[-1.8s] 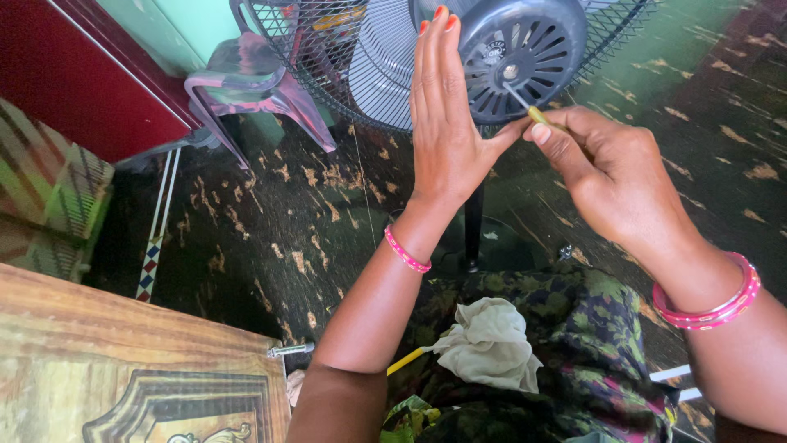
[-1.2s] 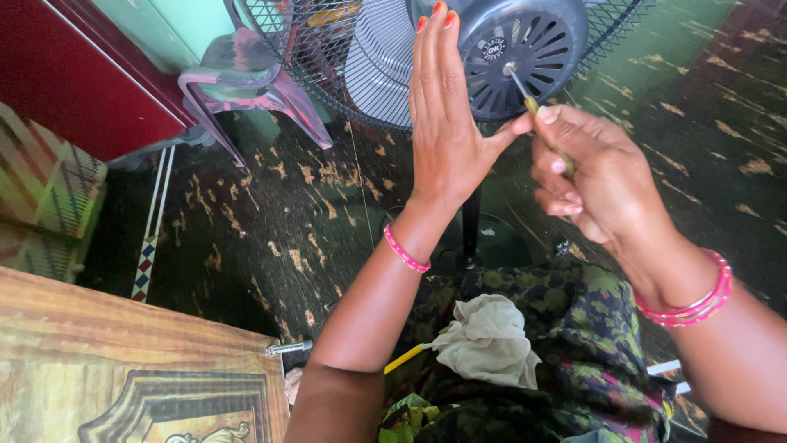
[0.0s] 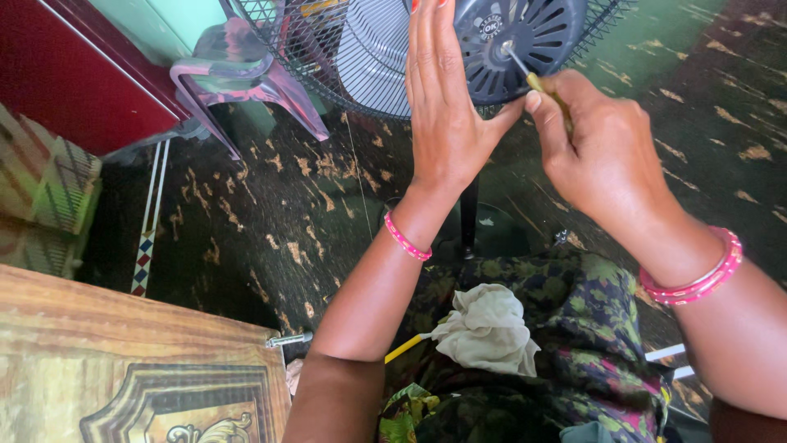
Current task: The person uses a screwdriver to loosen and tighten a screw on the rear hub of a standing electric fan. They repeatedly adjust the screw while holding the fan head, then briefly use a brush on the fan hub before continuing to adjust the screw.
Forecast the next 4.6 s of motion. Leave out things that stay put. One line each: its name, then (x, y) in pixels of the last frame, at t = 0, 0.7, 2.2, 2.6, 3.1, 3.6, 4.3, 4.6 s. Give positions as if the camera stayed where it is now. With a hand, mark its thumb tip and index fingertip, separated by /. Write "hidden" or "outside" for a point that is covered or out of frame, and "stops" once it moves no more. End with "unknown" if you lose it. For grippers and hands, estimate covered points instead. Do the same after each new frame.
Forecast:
yellow-handled screwdriver: (536, 84) (526, 75) (535, 115) (539, 113) (535, 105) (536, 86) (544, 93) (541, 91)
left hand: (531, 92)/(439, 3) (534, 84)/outside (545, 104)/(441, 2) (545, 103)/(440, 2) (543, 97)/outside (540, 93)/outside (542, 95)/(448, 1) (536, 98)/(445, 3)
right hand: (535, 102)/(540, 92) (548, 109)/(562, 67) (553, 105)/(519, 120) (556, 100)/(521, 119) (546, 96)/(522, 112) (531, 95)/(535, 91) (546, 111)/(556, 101) (549, 99)/(538, 112)

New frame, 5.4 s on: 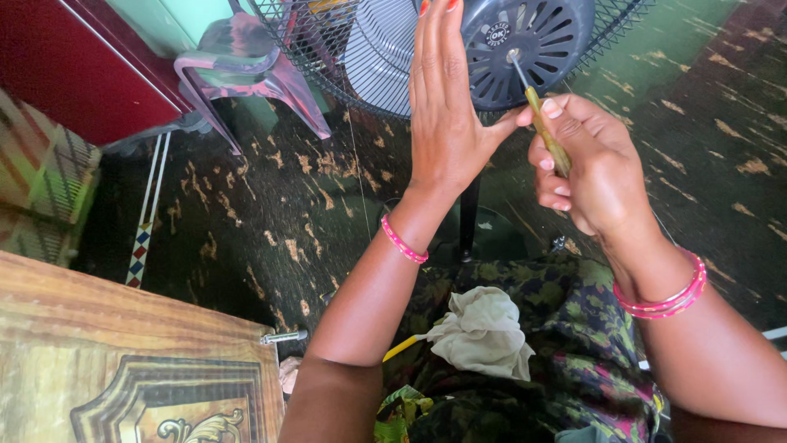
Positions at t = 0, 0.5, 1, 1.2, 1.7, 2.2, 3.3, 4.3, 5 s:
yellow-handled screwdriver: (539, 114) (539, 113) (534, 87) (535, 85) (536, 89) (547, 94) (544, 83) (563, 103) (544, 113)
left hand: (539, 108)/(448, 6) (540, 108)/(446, 8) (527, 96)/(447, 7) (537, 94)/(445, 9) (534, 98)/(452, 8) (533, 98)/(453, 10) (536, 100)/(451, 5) stops
right hand: (555, 104)/(527, 124) (553, 106)/(526, 122) (545, 96)/(533, 115) (535, 98)/(535, 105) (535, 113)/(557, 111) (543, 109)/(559, 98) (551, 115)/(566, 103) (570, 88)/(558, 112) (559, 100)/(540, 129)

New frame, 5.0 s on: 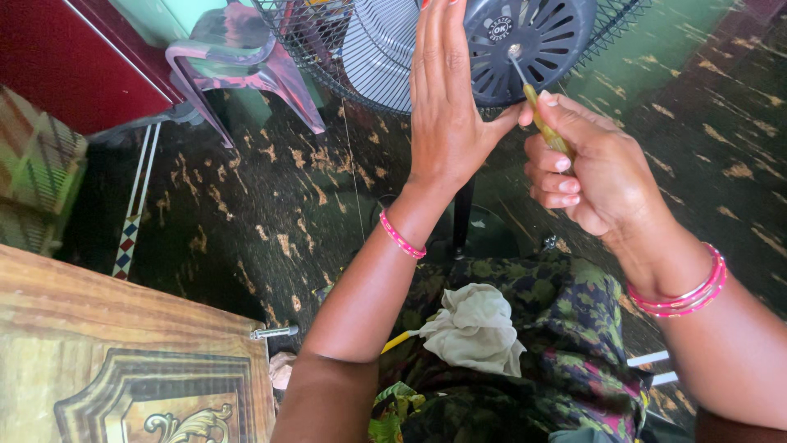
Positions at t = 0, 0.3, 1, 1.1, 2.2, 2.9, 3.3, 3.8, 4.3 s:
yellow-handled screwdriver: (537, 110) (547, 120) (542, 97) (542, 94) (531, 77) (545, 88) (530, 109) (531, 110) (527, 115)
left hand: (533, 101)/(449, 4) (532, 99)/(452, 4) (532, 101)/(453, 6) (536, 101)/(453, 5) (535, 83)/(447, 5) (523, 93)/(445, 3) (539, 103)/(444, 9) stops
right hand: (553, 97)/(533, 126) (558, 94)/(538, 124) (552, 96)/(537, 125) (548, 97)/(533, 121) (547, 112)/(560, 63) (548, 103)/(549, 104) (542, 100)/(518, 128) stops

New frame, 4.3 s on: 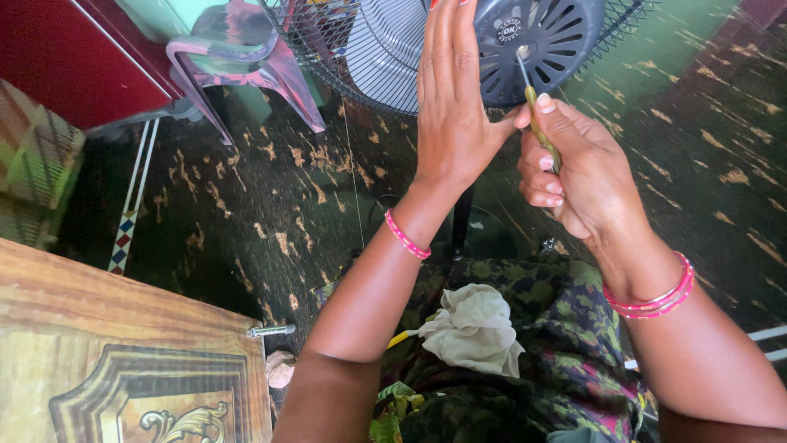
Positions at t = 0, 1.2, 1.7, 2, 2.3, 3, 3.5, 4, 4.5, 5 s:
yellow-handled screwdriver: (536, 116) (538, 115) (539, 113) (542, 108) (539, 95) (549, 78) (572, 90) (535, 74) stops
left hand: (541, 102)/(459, 1) (546, 103)/outside (546, 100)/(460, 5) (548, 100)/(459, 1) (544, 92)/outside (537, 90)/outside (527, 98)/outside (524, 95)/outside (528, 91)/outside (519, 83)/(436, 2)
right hand: (550, 100)/(523, 126) (550, 101)/(525, 127) (552, 99)/(525, 125) (555, 95)/(529, 120) (548, 85)/(530, 114) (548, 93)/(565, 93) (573, 105)/(580, 76) (565, 107)/(535, 71) (569, 118)/(530, 70) (532, 92)/(541, 76)

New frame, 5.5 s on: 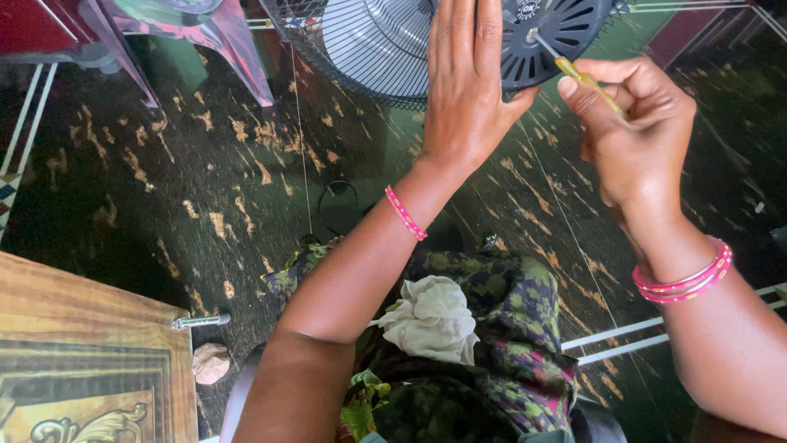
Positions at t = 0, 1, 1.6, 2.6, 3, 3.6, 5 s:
yellow-handled screwdriver: (578, 78) (540, 97) (560, 73) (578, 84) (573, 82) (593, 86) (579, 90)
left hand: (530, 78)/outside (534, 73)/outside (532, 86)/outside stops
right hand: (570, 84)/(577, 79) (535, 109)/(538, 96) (571, 82)/(567, 86) (582, 101)/(598, 83) (583, 110)/(591, 81) (605, 116)/(571, 75) (567, 96)/(579, 82)

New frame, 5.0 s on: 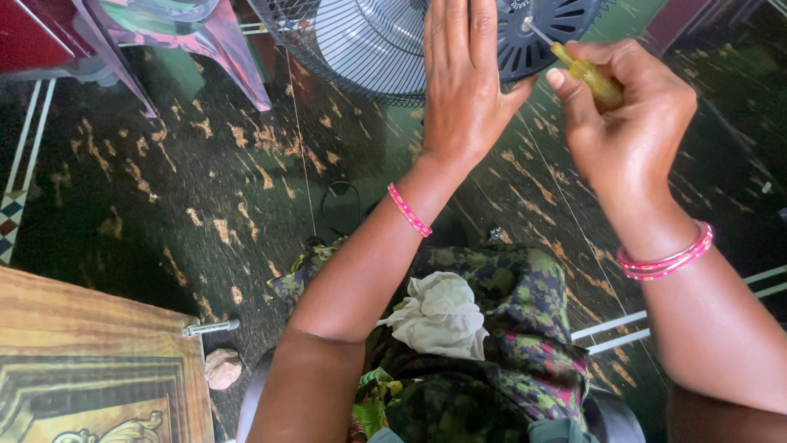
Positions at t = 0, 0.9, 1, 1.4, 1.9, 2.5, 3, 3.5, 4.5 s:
yellow-handled screwdriver: (578, 69) (566, 80) (592, 76) (585, 57) (575, 58) (566, 59) (565, 64) (597, 83) (583, 63)
right hand: (565, 77)/(577, 61) (583, 93)/(562, 94) (590, 93)/(590, 80) (601, 90)/(600, 53) (580, 90)/(588, 45) (562, 86)/(577, 52) (584, 72)/(569, 80) (594, 99)/(596, 81) (595, 99)/(603, 65)

